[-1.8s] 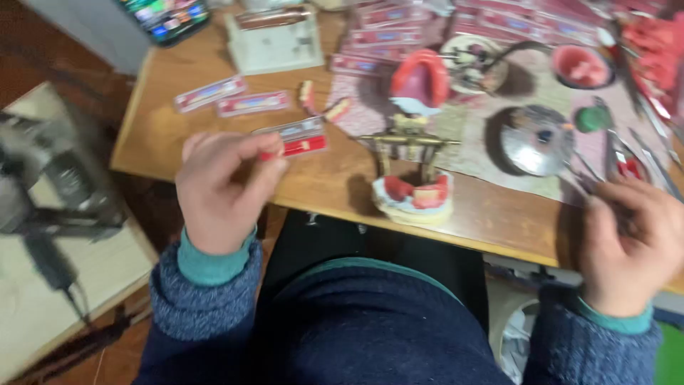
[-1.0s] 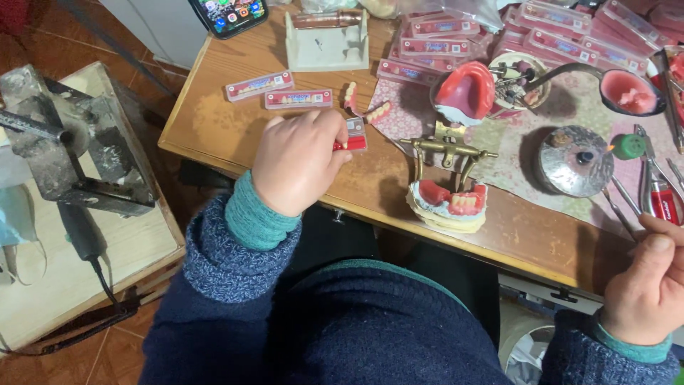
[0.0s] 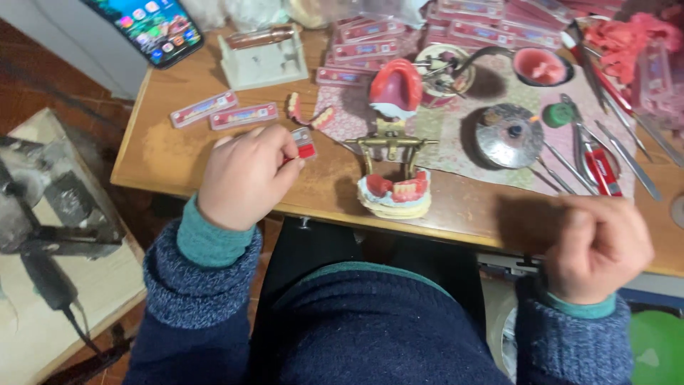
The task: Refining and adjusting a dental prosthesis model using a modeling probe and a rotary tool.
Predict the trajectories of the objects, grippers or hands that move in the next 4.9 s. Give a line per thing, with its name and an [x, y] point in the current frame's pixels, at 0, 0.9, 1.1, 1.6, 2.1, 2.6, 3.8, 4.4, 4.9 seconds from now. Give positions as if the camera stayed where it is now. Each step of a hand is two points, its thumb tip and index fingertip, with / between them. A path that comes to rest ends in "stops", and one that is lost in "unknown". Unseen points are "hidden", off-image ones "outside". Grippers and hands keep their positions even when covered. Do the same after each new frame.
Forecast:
clear tooth case with red insert and grey label: [299, 144] [269, 148] stops
left hand: [300, 162]/[286, 159] [420, 152]/[429, 137] [409, 151]/[425, 124] [394, 233]/[379, 129] [387, 217]/[381, 130] [385, 213]/[383, 130] [384, 213]/[389, 138] stops
right hand: [582, 207]/[567, 209] [425, 157]/[429, 134] [445, 133]/[446, 120] [421, 182]/[409, 178] [415, 190]/[406, 173] [418, 184]/[410, 172] [414, 186]/[412, 180] [414, 185]/[410, 179] [421, 180]/[413, 175]

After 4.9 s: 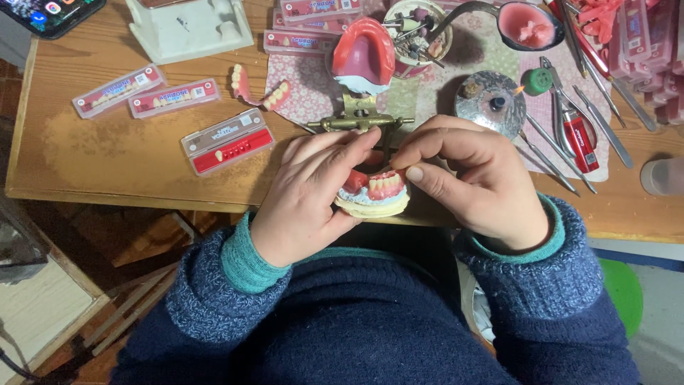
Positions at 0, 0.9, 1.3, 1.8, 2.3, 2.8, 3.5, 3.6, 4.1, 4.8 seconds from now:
right hand: [410, 173]/[401, 167] [403, 178]/[404, 173] [405, 178]/[403, 173] [409, 176]/[404, 165] [407, 177]/[405, 172] [406, 179]/[402, 174] [406, 176]/[402, 171] [406, 178]/[401, 171] [402, 187]/[404, 174] [516, 129]/[527, 120]

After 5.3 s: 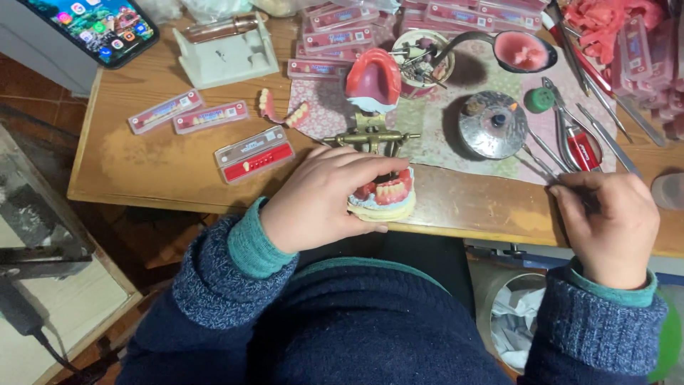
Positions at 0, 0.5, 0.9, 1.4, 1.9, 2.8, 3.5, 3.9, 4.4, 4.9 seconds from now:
brass articulator with wax denture models: [373, 141] [371, 139] [374, 130] [376, 126] [379, 126] [378, 126] [372, 126] stops
double-ended metal wax modeling probe: [543, 166] [547, 183] [590, 142] [628, 96] [621, 95] [611, 127] [522, 173] [485, 209] [486, 206] [471, 232]
left hand: [379, 234]/[405, 161] [367, 218]/[405, 157] [388, 208]/[406, 145] [396, 205]/[404, 141] [403, 206]/[412, 142] [399, 206]/[410, 142] [405, 204]/[408, 140] stops
right hand: [556, 187]/[571, 188] [543, 168]/[564, 154] [598, 135]/[577, 126] [647, 93]/[623, 85] [655, 95]/[620, 84] [644, 126]/[612, 116] [571, 175]/[534, 182] [511, 217]/[489, 211] [512, 216]/[491, 208] [473, 249]/[472, 228]

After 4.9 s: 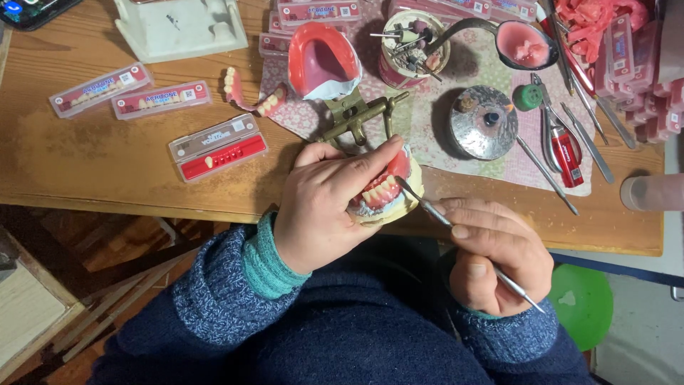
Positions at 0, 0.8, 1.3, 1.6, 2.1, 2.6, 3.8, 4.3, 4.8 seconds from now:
brass articulator with wax denture models: [356, 123] [355, 123] [355, 122] [354, 123] [356, 122] [376, 116] [372, 115] [365, 111] [359, 110]
double-ended metal wax modeling probe: [468, 242] [475, 254] [480, 246] [481, 253] [477, 261] [620, 111] [542, 165] stops
left hand: [397, 206]/[400, 141] [398, 208]/[399, 141] [397, 207]/[400, 142] [399, 206]/[399, 141] [397, 207]/[400, 143] [391, 198]/[408, 133] [363, 204]/[398, 143] [354, 190]/[391, 129] [336, 193]/[375, 132]
right hand: [468, 258]/[464, 233] [479, 266]/[472, 242] [484, 253]/[477, 234] [483, 266]/[474, 241] [477, 270]/[472, 248] [638, 106]/[624, 100] [425, 235]/[431, 197] [368, 241]/[375, 177] [382, 231]/[408, 164]

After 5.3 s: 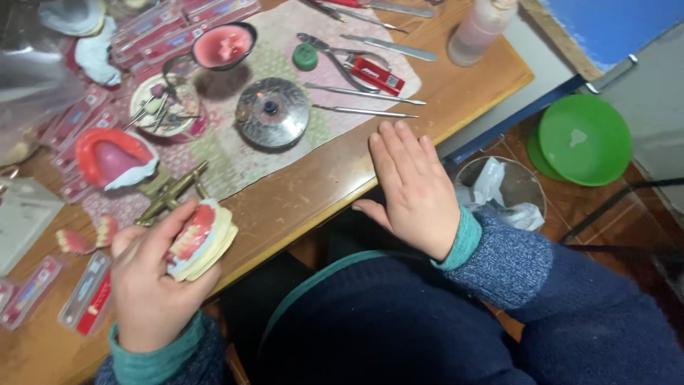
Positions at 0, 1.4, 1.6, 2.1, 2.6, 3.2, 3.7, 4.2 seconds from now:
brass articulator with wax denture models: [171, 192] [163, 215] [163, 214] [174, 202] [165, 202] [157, 202] stops
clear tooth case with red insert and grey label: [88, 294] [88, 294] [88, 294] [88, 294] [88, 294] [88, 294] [92, 312] [99, 331]
round waste bin with crumpled paper: [498, 197] [498, 197] [498, 197] [498, 197] [497, 210] [465, 211] [472, 193] [472, 193]
left hand: [214, 259]/[190, 205] [219, 273]/[194, 220] [217, 275]/[190, 222] [217, 263]/[198, 212] [201, 265]/[173, 219] [174, 285]/[101, 258] [113, 338]/[72, 338] [102, 365]/[86, 380]
right hand: [357, 208]/[372, 135] [350, 226]/[362, 215] [359, 220]/[374, 207] [370, 219]/[352, 210] [521, 171]/[521, 166] [482, 199]/[483, 191] [369, 260]/[360, 248] [287, 353]/[282, 344]

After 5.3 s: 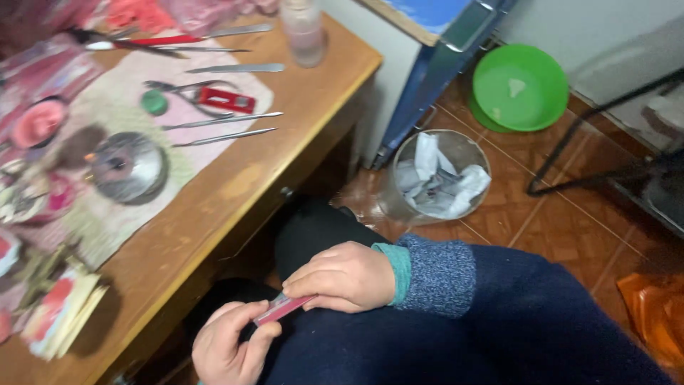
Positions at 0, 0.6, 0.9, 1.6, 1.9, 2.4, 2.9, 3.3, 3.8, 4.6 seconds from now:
brass articulator with wax denture models: [32, 280] [32, 280] [32, 280] [32, 280] [32, 280] [39, 301] [72, 278] [62, 287] [65, 284] [73, 288]
clear tooth case with red insert and grey label: [283, 307] [395, 213] [412, 193] hidden hidden hidden hidden hidden hidden hidden
left hand: [282, 324]/[259, 306] [304, 309]/[289, 267] [274, 301]/[265, 278] outside [107, 375]/outside [143, 337]/[82, 311] [7, 272]/outside [19, 285]/outside [34, 284]/outside [35, 283]/outside
right hand: [310, 311]/[291, 290] [402, 216]/[398, 209] [422, 186]/[417, 179] [234, 241]/[223, 237] [137, 281]/[115, 266] [148, 325]/[85, 269] [163, 320]/[116, 247] [179, 320]/[114, 269] [163, 306]/[101, 278] [175, 317]/[120, 279]

